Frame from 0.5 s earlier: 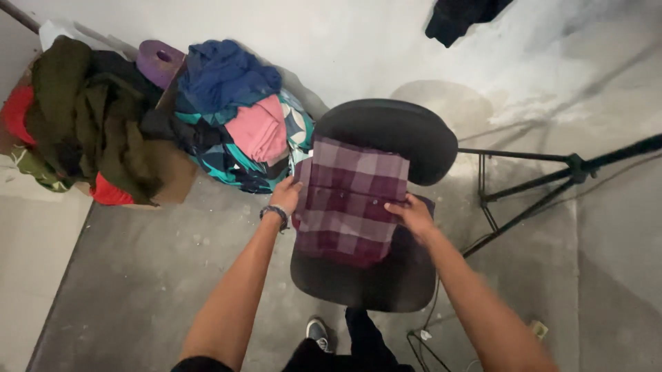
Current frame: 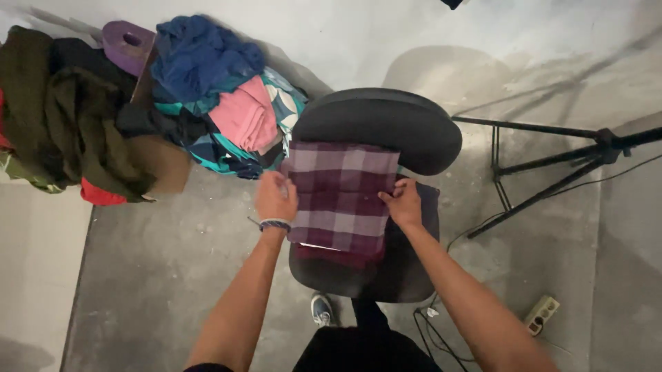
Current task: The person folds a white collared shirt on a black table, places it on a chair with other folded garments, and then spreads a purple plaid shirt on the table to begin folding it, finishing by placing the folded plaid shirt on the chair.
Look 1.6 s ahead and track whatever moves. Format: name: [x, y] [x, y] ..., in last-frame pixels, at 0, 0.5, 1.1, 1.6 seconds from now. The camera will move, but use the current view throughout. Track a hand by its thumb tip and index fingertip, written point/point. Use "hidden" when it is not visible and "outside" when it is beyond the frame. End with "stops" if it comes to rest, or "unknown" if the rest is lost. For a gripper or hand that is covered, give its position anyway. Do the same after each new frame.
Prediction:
folded purple plaid shirt: [339, 196] [355, 249] stops
left hand: [290, 183]/[282, 180] [311, 205]/[312, 200] [473, 233]/[476, 231] outside
right hand: [381, 193]/[398, 187] [398, 210]/[397, 207] [584, 296]/[582, 291] outside

